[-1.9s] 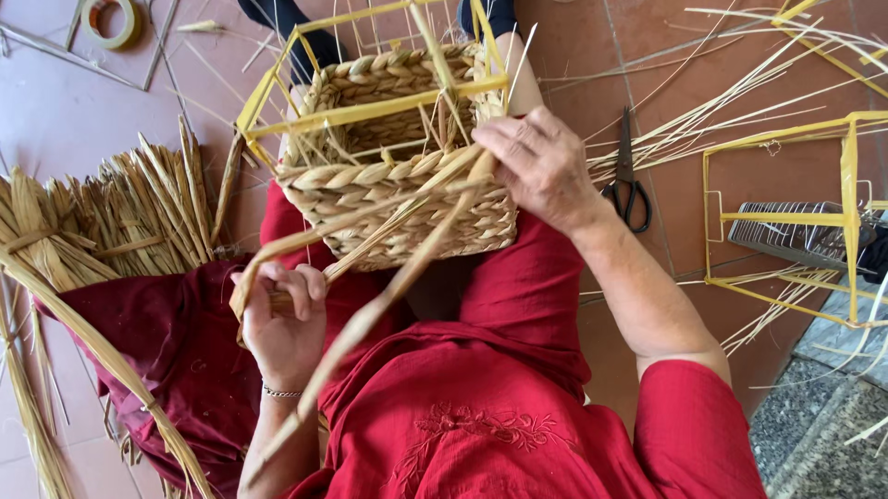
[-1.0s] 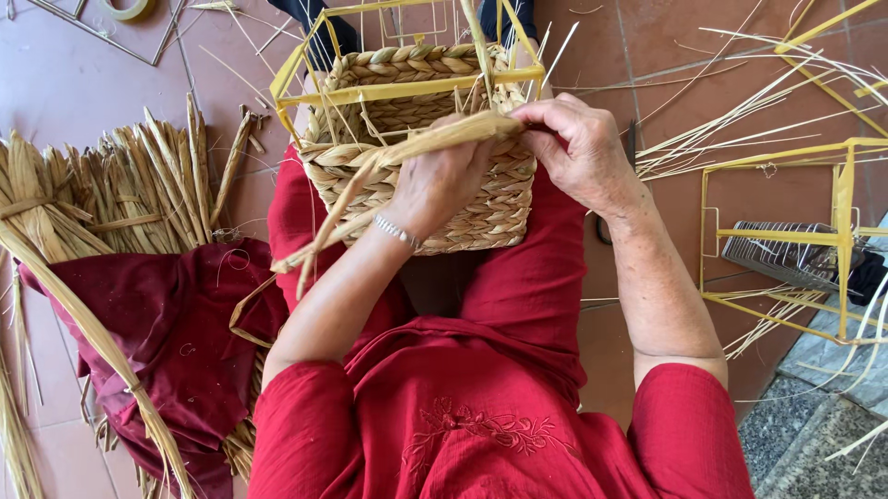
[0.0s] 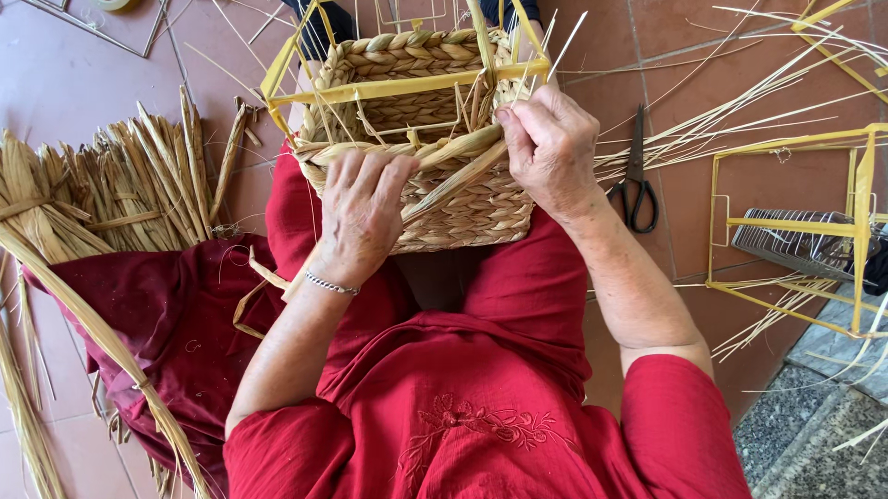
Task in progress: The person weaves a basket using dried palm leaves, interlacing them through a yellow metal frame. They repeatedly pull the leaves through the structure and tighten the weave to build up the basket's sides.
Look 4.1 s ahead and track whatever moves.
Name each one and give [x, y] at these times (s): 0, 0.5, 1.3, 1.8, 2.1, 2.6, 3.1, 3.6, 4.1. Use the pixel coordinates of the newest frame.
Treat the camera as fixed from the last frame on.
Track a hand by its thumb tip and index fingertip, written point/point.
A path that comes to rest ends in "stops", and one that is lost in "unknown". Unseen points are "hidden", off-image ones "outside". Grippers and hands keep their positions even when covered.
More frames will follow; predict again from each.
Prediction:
dried leaf strand with white tip: [444, 190] [444, 172] [309, 259] [309, 259] [309, 259] [309, 259] [309, 259] [309, 259] [392, 234]
long tan dried leaf strand: [333, 152] [322, 204] [297, 80] [355, 79] [371, 165] [371, 113] [373, 107] [355, 148] [359, 152]
short greenish dried leaf strand: [481, 39] [481, 39] [481, 39] [492, 26] [455, 152] [464, 121] [514, 125] [528, 184] [534, 127]
left hand: [400, 177]/[408, 159] [419, 219]/[410, 189] [485, 77]/[455, 65] [454, 112]/[451, 102] [470, 187]/[471, 181] [463, 163]/[425, 116] [444, 128]/[414, 125] [476, 172]/[484, 149] [372, 159]/[378, 141]
right hand: [498, 108]/[506, 113] [492, 102]/[489, 104] [492, 124]/[495, 108] [498, 125]/[495, 115] [485, 117]/[485, 108] [484, 114]/[497, 105] [485, 112]/[496, 107] [475, 112]/[473, 103] [453, 123]/[463, 112]

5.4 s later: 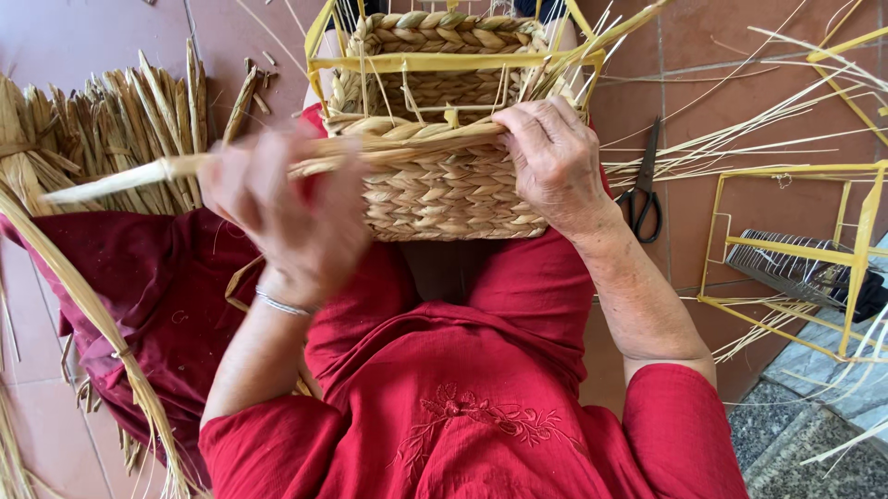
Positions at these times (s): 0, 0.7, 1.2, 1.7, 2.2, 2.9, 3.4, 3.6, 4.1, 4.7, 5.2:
woven basket with yellow metal frame: [447, 128] [449, 122] [455, 123] [455, 121] [455, 118] [453, 116] [459, 114] [457, 112] [457, 128] [457, 119] [456, 101]
dried leaf strand with white tip: [298, 168] [344, 208] [299, 240] [357, 152] [346, 159] stops
long tan dried leaf strand: [444, 146] [354, 125] [421, 155] [361, 216] [390, 204] [290, 251] [414, 290] [379, 303] [333, 315] [414, 321] [461, 146]
left hand: [348, 170]/[344, 166] [490, 172]/[489, 164] [401, 168]/[397, 160] [276, 160]/[241, 148] [393, 227]/[386, 198] [147, 190]/[115, 168] [469, 183]/[484, 132] [437, 182]/[465, 144] [454, 127]/[484, 123] [465, 121]/[469, 128] [439, 54]/[427, 39]
right hand: [505, 130]/[500, 112] [492, 113]/[499, 110] [497, 109]/[505, 115] [497, 94]/[501, 98] [463, 116]/[471, 114] [476, 163]/[492, 148] [491, 146]/[488, 118] [470, 165]/[475, 126] [477, 184]/[467, 137] [500, 173]/[524, 182] [532, 176]/[552, 185]

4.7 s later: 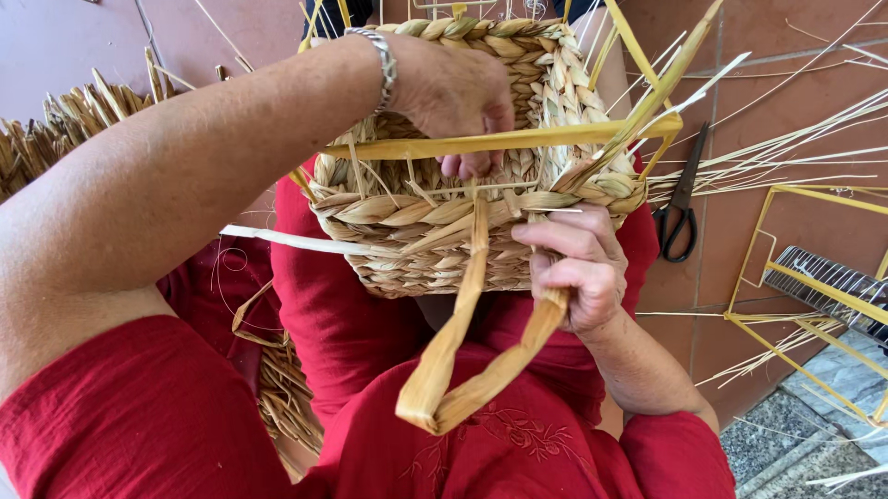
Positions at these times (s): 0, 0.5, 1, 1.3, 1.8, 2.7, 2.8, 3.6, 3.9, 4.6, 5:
dried leaf strand with white tip: [347, 248] [347, 248] [347, 248] [347, 248] [347, 248] [347, 248] [347, 248] [347, 248] [347, 248] [347, 248] [277, 256]
long tan dried leaf strand: [430, 409] [478, 184] [470, 121] [470, 153] [449, 150] [333, 21] [337, 36] [367, 131] [379, 169] [236, 215] [272, 202]
left hand: [483, 165]/[488, 168] [451, 50]/[437, 29] [460, 36]/[457, 12] [478, 134]/[471, 136] [432, 114]/[432, 114] [375, 62]/[347, 99] [325, 75]/[317, 54] [402, 154]/[370, 154] [479, 254]/[482, 244] [165, 206]/[165, 191] [384, 229]/[385, 204]
right hand: [524, 240]/[551, 262] [561, 260]/[583, 267] [492, 201]/[527, 214] [474, 204]/[506, 184] [601, 197]/[605, 190] [454, 169]/[443, 143] [451, 166]/[433, 144] [493, 144]/[469, 114] [494, 135]/[483, 111] [477, 128]/[470, 118] [478, 168]/[456, 155]

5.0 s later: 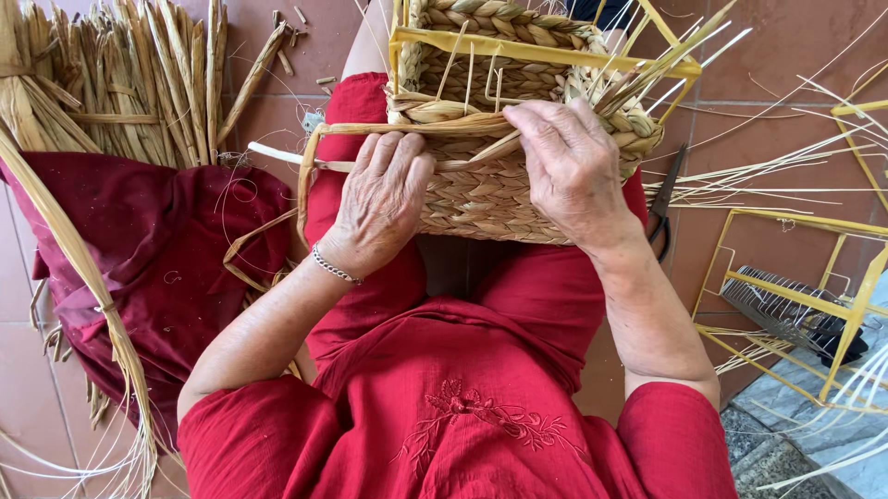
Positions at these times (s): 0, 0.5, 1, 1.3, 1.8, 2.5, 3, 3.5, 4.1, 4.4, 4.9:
woven basket with yellow metal frame: [513, 122] [513, 120] [513, 123] [516, 122] [520, 114] [524, 115] [517, 110] [522, 108] [515, 103] stops
dried leaf strand with white tip: [340, 165] [320, 119] [370, 163] [437, 154] [298, 129] [346, 103] [304, 139] [301, 172] [392, 144] [344, 115] [307, 157]
long tan dried leaf strand: [333, 129] [313, 109] [340, 69] [293, 79] [452, 150] [438, 154] [362, 117] [315, 89] [398, 112] [238, 166] [371, 45]
left hand: [421, 182]/[431, 155] [470, 133]/[477, 84] [488, 178]/[496, 166] [411, 117]/[408, 103] [431, 131]/[428, 121] [415, 162]/[419, 139] [470, 101]/[474, 47] [438, 138]/[439, 86] [409, 161]/[390, 124] [364, 138]/[348, 158] [471, 73]/[454, 68]
right hand: [520, 133]/[510, 111] [517, 127]/[520, 110] [494, 117]/[496, 101] [495, 129]/[497, 120] [512, 106]/[520, 112] [497, 106]/[492, 94] [499, 111]/[501, 101] [482, 117]/[474, 101] [476, 68]/[469, 63] [460, 139]/[461, 99] [476, 101]/[473, 81]

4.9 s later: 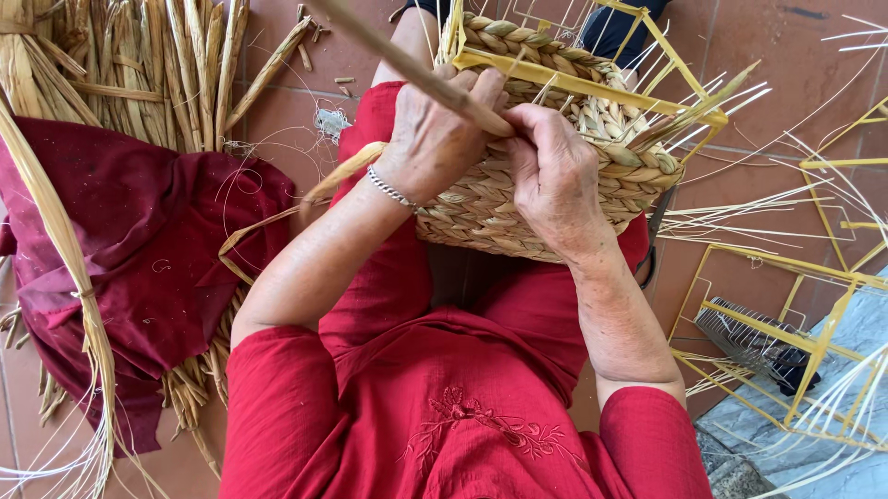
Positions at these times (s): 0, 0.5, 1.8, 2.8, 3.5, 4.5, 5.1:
woven basket with yellow metal frame: [544, 139] [544, 140] [545, 133] [553, 151] [558, 140] [549, 126] [503, 172]
dried leaf strand with white tip: [347, 169] [315, 104] [332, 116] [436, 140] [406, 147] [370, 53] [531, 229]
long tan dried leaf strand: [416, 72] [450, 154] [485, 16] [506, 82] [306, 87] outside [565, 137]
left hand: [502, 107]/[487, 100] [443, 131]/[434, 90] [453, 76]/[473, 42] [390, 68]/[396, 72] [265, 75]/[309, 65] [353, 116]/[348, 96] [418, 212]/[392, 165]
right hand: [511, 135]/[513, 118] [494, 134]/[481, 108] [441, 117]/[474, 84] [687, 201]/[678, 199] [507, 173]/[506, 151] [517, 47]/[539, 57] [645, 154]/[644, 132]

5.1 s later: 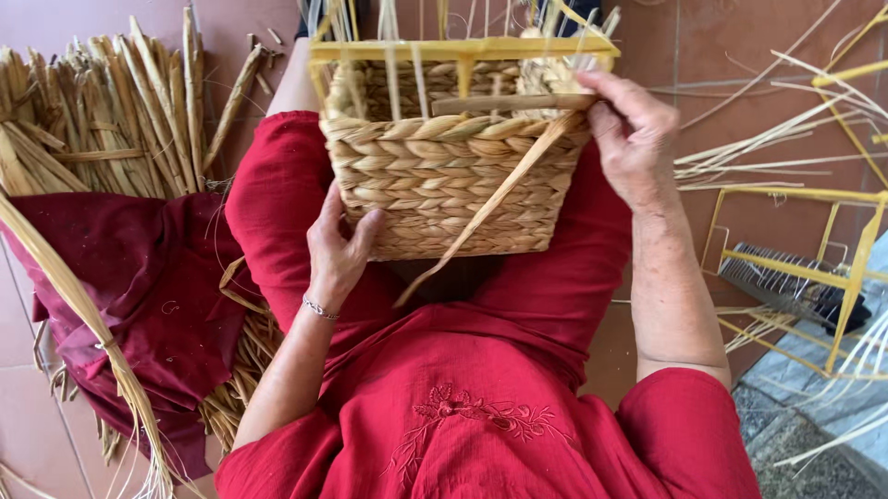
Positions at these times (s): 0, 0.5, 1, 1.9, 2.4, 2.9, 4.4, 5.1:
woven basket with yellow metal frame: [451, 152] [433, 155] [436, 149] [444, 119] [468, 114] [441, 121] [440, 142] [439, 140]
dried leaf strand with white tip: [488, 205] [480, 214] [478, 236] [495, 192] [511, 200] [489, 196] [324, 160] [342, 183]
long tan dried leaf strand: [506, 103] [483, 146] [525, 108] [478, 94] [528, 111] [487, 108] [493, 115] hidden
thick tan dried leaf strand: hidden hidden hidden hidden hidden outside [395, 122] [575, 185]
left hand: [378, 209]/[345, 168] [452, 165]/[463, 144] [529, 115]/[537, 98] [316, 93]/[304, 69] [146, 62]/[127, 64] outside [467, 123]/[474, 98] [484, 140]/[497, 139]
right hand: [595, 102]/[586, 78] [538, 111]/[543, 85] [553, 91]/[553, 74] [559, 61]/[561, 53] [590, 80]/[597, 78] [564, 66]/[562, 58] [533, 109]/[523, 88] [513, 106]/[513, 96]

